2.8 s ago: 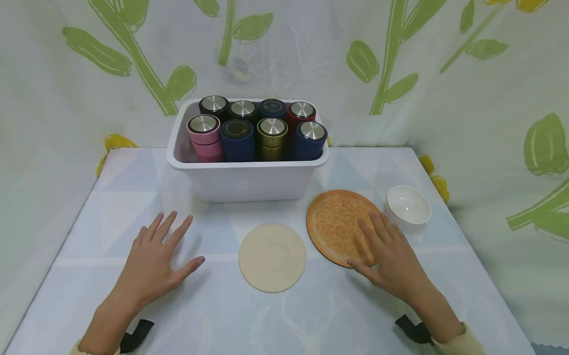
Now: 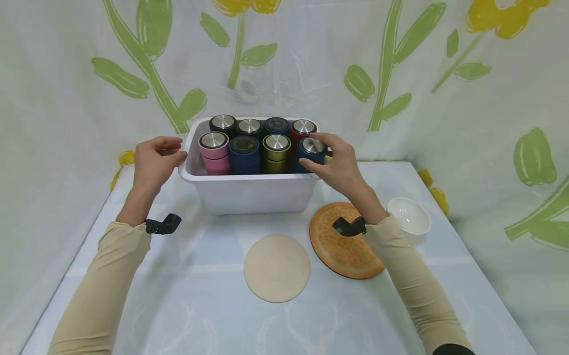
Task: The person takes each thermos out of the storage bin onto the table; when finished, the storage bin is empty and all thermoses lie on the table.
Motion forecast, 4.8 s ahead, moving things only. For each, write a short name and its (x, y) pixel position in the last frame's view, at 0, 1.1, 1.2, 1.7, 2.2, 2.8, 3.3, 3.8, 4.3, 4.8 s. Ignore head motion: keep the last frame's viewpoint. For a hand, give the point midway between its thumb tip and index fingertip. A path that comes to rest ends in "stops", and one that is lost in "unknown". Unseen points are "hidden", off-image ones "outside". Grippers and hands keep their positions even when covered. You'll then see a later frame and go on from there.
blue thermos with silver lid: (310, 156) (309, 155) (309, 154) (308, 154) (309, 147) (314, 135) (325, 122) (351, 104) (371, 106) (363, 116)
right hand: (305, 148) (302, 149) (301, 148) (301, 147) (304, 135) (313, 113) (330, 90) (366, 68) (387, 68) (374, 83)

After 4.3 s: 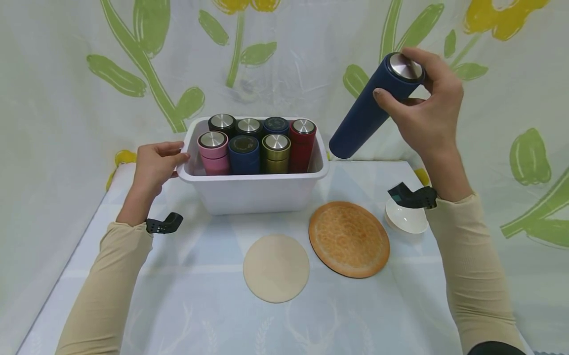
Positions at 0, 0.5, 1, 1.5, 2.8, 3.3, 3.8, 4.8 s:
blue thermos with silver lid: (373, 106) (373, 113) (358, 127) (345, 137) (333, 139) (337, 131) stops
right hand: (389, 69) (375, 83) (353, 99) (339, 111) (332, 117) (339, 111) (327, 110) (295, 130)

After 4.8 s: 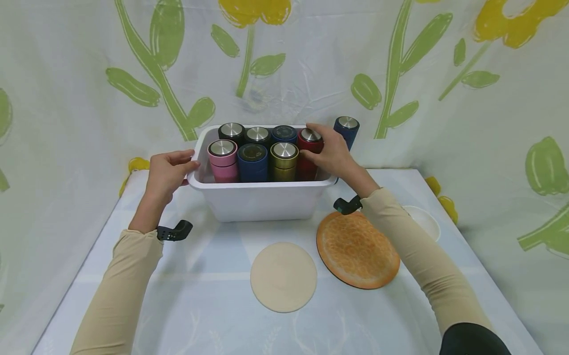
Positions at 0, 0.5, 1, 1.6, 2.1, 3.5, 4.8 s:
red thermos: (308, 155) (309, 155) (313, 151) (316, 145) (323, 134) (384, 129) (394, 140)
right hand: (303, 138) (304, 139) (308, 134) (314, 124) (325, 117) (397, 113) (404, 118)

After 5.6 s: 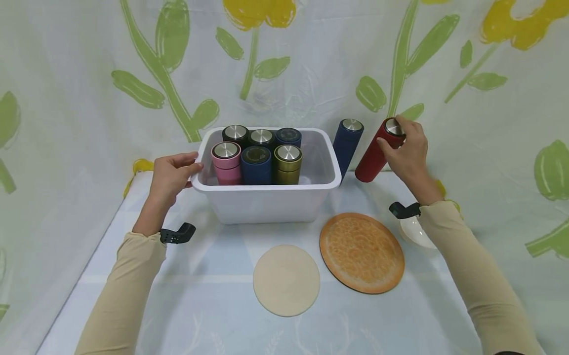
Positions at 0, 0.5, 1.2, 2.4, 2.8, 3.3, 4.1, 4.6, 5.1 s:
right hand: (387, 125) (377, 126) (377, 124) (384, 108) (366, 113) (342, 131) (306, 150) (289, 153) (283, 157)

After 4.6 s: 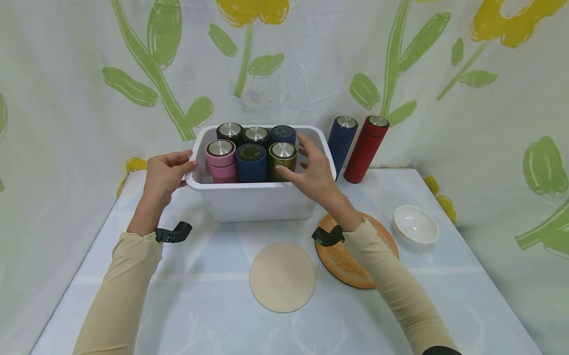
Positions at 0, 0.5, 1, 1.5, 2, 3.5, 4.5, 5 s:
gold thermos: (283, 162) (281, 162) (285, 164) (291, 161) (310, 155) (355, 151) (420, 151) (432, 149)
right hand: (284, 150) (277, 155) (281, 159) (286, 156) (308, 142) (379, 142) (448, 142) (456, 136)

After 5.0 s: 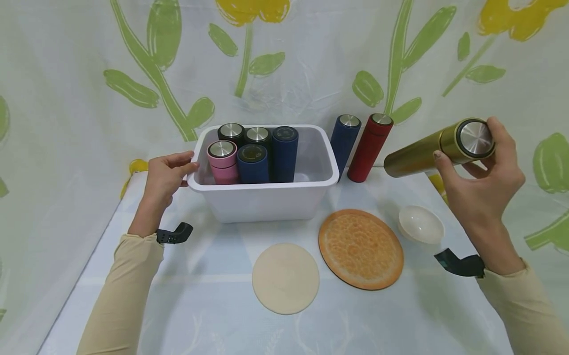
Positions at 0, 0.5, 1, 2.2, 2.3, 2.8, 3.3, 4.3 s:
gold thermos: (437, 149) (434, 150) (422, 151) (401, 154) (401, 153) (398, 149) stops
right hand: (463, 135) (456, 132) (442, 130) (412, 132) (411, 131) (409, 123) (409, 121) (415, 117)

